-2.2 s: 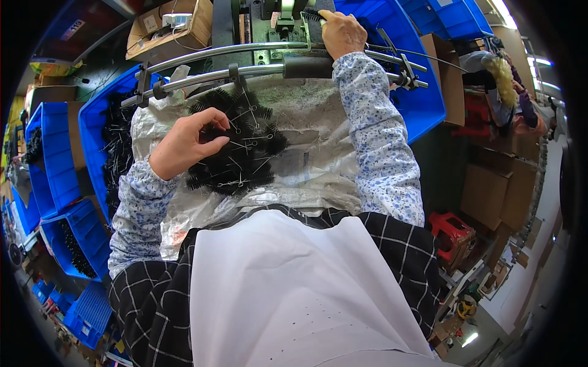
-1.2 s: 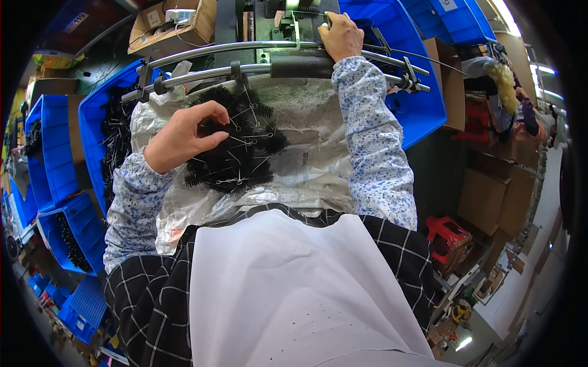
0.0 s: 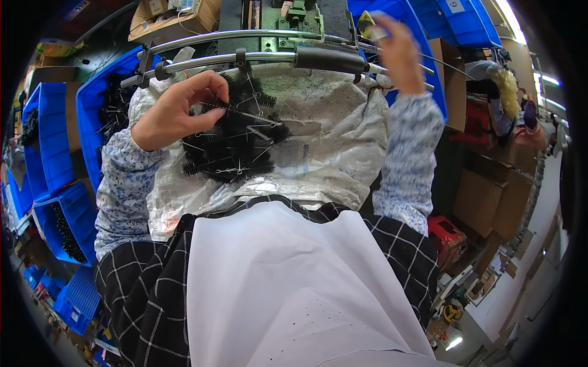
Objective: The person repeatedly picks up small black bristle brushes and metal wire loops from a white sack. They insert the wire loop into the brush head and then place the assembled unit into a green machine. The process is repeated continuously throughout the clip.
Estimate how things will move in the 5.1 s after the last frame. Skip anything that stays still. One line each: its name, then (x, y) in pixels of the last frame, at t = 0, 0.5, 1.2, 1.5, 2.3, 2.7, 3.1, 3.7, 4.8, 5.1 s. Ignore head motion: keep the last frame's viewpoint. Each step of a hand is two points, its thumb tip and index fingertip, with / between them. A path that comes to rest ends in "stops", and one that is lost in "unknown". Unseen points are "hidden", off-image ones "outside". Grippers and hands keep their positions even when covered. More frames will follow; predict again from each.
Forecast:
black bristle brush with wire stem: (234, 110) (324, 16) (327, 8) (327, 4) (302, 2) (337, 7) hidden hidden hidden hidden
black bristle brush with wire stem: hidden (229, 117) (233, 124) (239, 123) (227, 116) (232, 96) (274, 95) (306, 54) (329, 7) (306, 3)
black bristle brush with wire stem: hidden hidden hidden hidden hidden hidden hidden hidden (283, 129) (266, 106)
black sliding machine handle: (329, 60) (329, 60) (321, 59) (323, 59) (289, 55) (330, 60) (330, 60) (330, 60) (320, 60) (291, 57)
left hand: (221, 113)/(225, 96) (220, 126)/(224, 109) (227, 132)/(233, 116) (231, 131)/(237, 115) (227, 126)/(233, 108) (228, 106)/(243, 91) (261, 101)/(276, 88) (287, 75)/(285, 45) (282, 121)/(287, 117) (262, 94)/(263, 88)
right hand: (370, 38)/(368, 29) (326, 32)/(321, 22) (338, 14)/(332, 4) (334, 11)/(335, 0) (316, 17)/(324, 5) (353, 13)/(355, 10) (381, 28)/(383, 19) (317, 51)/(308, 34) (341, 21)/(350, 11) (318, 16)/(324, 7)

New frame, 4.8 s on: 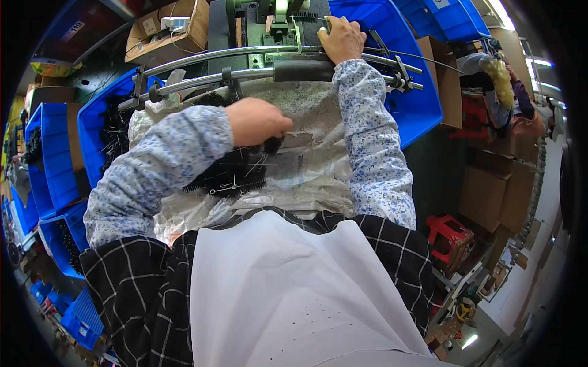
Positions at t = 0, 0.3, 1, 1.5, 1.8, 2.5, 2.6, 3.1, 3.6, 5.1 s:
black bristle brush with wire stem: (308, 17) (284, 16) (315, 16) hidden hidden hidden hidden hidden hidden hidden
black bristle brush with wire stem: (273, 142) (252, 122) (255, 110) (266, 96) (283, 62) (305, 18) (307, 18) (310, 16) (276, 15) hidden
black bristle brush with wire stem: hidden hidden hidden hidden (258, 107) (258, 107) (258, 107) (262, 109) (267, 102) (304, 17)
black sliding machine handle: (303, 71) (275, 71) (312, 71) (309, 70) (309, 70) (304, 70) (304, 71) (306, 71) (265, 70) (302, 70)
left hand: (271, 135)/(276, 130) (247, 111)/(248, 105) (243, 98)/(239, 92) (260, 94)/(256, 86) (238, 98)/(233, 89) (238, 116)/(235, 104) (238, 117)/(236, 104) (242, 115)/(239, 103) (244, 103)/(243, 96) (228, 111)/(218, 95)
right hand: (321, 29)/(329, 18) (298, 27)/(303, 17) (336, 17)/(335, 12) (276, 99)/(272, 87) (286, 61)/(282, 55) (316, 21)/(311, 15) (315, 20)/(310, 14) (321, 32)/(329, 18) (290, 27)/(296, 22) (316, 20)/(312, 12)

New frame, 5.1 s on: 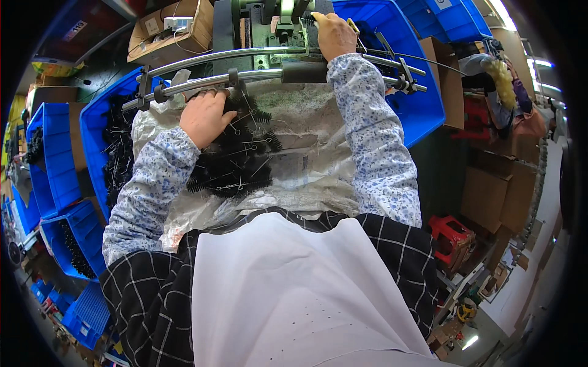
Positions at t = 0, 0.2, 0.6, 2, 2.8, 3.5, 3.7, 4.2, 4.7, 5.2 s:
black bristle brush with wire stem: (308, 18) (307, 19) (315, 17) (387, 15) hidden hidden hidden hidden hidden hidden
black bristle brush with wire stem: hidden hidden (231, 108) (258, 74) (310, 18) (312, 18) (296, 17) (307, 19) hidden hidden
black bristle brush with wire stem: hidden hidden hidden hidden hidden (211, 116) (209, 115) (195, 103) (247, 80) (310, 23)
black sliding machine handle: (307, 72) (306, 73) (309, 72) (314, 74) (308, 72) (306, 73) (288, 72) (299, 73) (312, 73) (312, 73)
left hand: (233, 112)/(223, 96) (234, 117)/(225, 103) (229, 120)/(225, 96) (256, 80)/(255, 64) (230, 102)/(242, 91) (203, 122)/(209, 108) (202, 128)/(212, 109) (198, 112)/(205, 96) (238, 88)/(250, 71) (217, 112)/(221, 89)
right hand: (320, 22)/(315, 14) (316, 22)/(311, 14) (321, 24)/(326, 13) (375, 19)/(380, 8) (321, 22)/(317, 14) (322, 32)/(329, 18) (308, 30)/(313, 18) (317, 29)/(322, 20) (381, 19)/(386, 10) (315, 33)/(314, 26)

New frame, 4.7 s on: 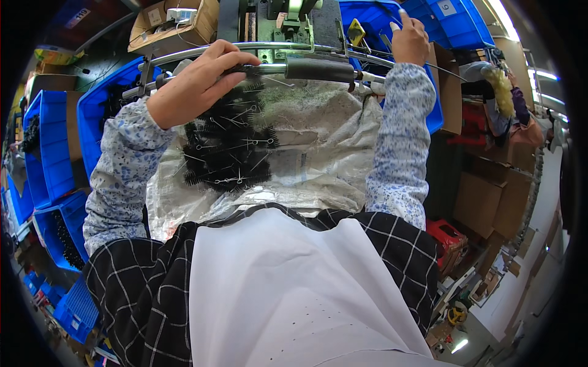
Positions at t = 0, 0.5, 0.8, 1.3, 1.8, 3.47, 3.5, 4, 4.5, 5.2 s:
black bristle brush with wire stem: (252, 72) (316, 20) (313, 15) (313, 13) (297, 15) hidden hidden hidden hidden hidden
black bristle brush with wire stem: hidden hidden hidden (211, 107) (205, 79) (317, 17) (317, 17) (319, 14) (290, 12) (325, 16)
black bristle brush with wire stem: hidden hidden hidden hidden hidden (209, 110) (209, 110) (212, 104) (210, 89) (233, 76)
black sliding machine handle: (319, 70) (319, 70) (312, 67) (311, 68) (289, 66) (312, 68) (312, 68) (313, 68) (278, 65) (324, 69)
left hand: (243, 80)/(255, 63) (217, 104)/(224, 80) (208, 119)/(210, 101) (210, 112)/(215, 96) (204, 86)/(211, 69) (202, 120)/(212, 101) (202, 120)/(212, 102) (205, 112)/(214, 96) (207, 100)/(213, 81) (219, 85)/(228, 67)
right hand: (386, 20)/(392, 12) (321, 29)/(320, 23) (326, 21)/(325, 13) (321, 18)/(318, 10) (310, 24)/(316, 20) (329, 22)/(327, 15) (329, 22)/(327, 15) (324, 24)/(331, 9) (301, 26)/(308, 14) (348, 20)/(343, 16)

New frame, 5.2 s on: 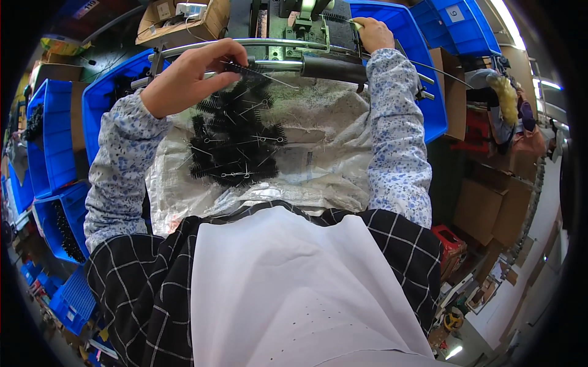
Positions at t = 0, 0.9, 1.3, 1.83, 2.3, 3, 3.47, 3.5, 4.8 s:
black bristle brush with wire stem: (246, 71) (331, 19) (328, 16) (316, 14) (331, 17) hidden hidden hidden hidden
black bristle brush with wire stem: hidden hidden (251, 128) (245, 93) (233, 85) (278, 71) (328, 18) (328, 17) (320, 14)
black bristle brush with wire stem: hidden hidden hidden hidden hidden hidden (217, 122) (217, 122) (222, 81)
black sliding machine handle: (334, 70) (325, 69) (324, 70) (303, 66) (322, 68) (335, 68) (321, 68) (321, 68) (310, 66)
left hand: (232, 79)/(242, 61) (236, 147)/(248, 133) (249, 134)/(263, 121) (247, 107)/(255, 89) (225, 89)/(237, 72) (271, 77)/(274, 64) (214, 134)/(217, 117) (214, 135)/(218, 118) (196, 86)/(214, 64)
right hand: (360, 22)/(355, 18) (342, 26)/(339, 16) (336, 23)/(335, 12) (328, 26)/(332, 21) (336, 30)/(343, 18) (294, 67)/(289, 56) (339, 24)/(335, 13) (337, 23)/(334, 13) (327, 28)/(333, 18)

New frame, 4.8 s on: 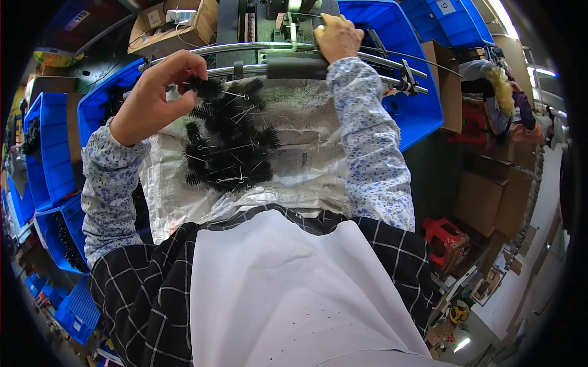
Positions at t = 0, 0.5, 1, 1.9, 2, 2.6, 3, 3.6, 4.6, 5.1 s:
black bristle brush with wire stem: (307, 14) (340, 14) hidden hidden hidden hidden hidden hidden hidden hidden
black bristle brush with wire stem: (210, 89) (236, 87) (292, 40) (314, 14) (315, 14) (312, 15) (331, 15) hidden hidden hidden
black bristle brush with wire stem: hidden hidden hidden hidden hidden (210, 94) (237, 86) (317, 20) (311, 14) (306, 14)
black sliding machine handle: (298, 68) (316, 69) (316, 69) (310, 67) (311, 67) (305, 68) (319, 69) (319, 69) (305, 67) (296, 67)
left hand: (184, 96)/(200, 73) (214, 89)/(230, 69) (241, 95)/(238, 74) (220, 138)/(226, 115) (221, 138)/(229, 114) (213, 99)/(210, 84) (224, 89)/(239, 74) (233, 115)/(235, 95) (231, 121)/(229, 99) (215, 105)/(225, 93)
right hand: (315, 27)/(320, 16) (366, 18)/(367, 14) (294, 49)/(296, 38) (326, 29)/(335, 16) (326, 29)/(333, 17) (324, 28)/(329, 17) (364, 19)/(361, 15) (322, 31)/(320, 19) (324, 29)/(330, 17) (314, 26)/(320, 17)

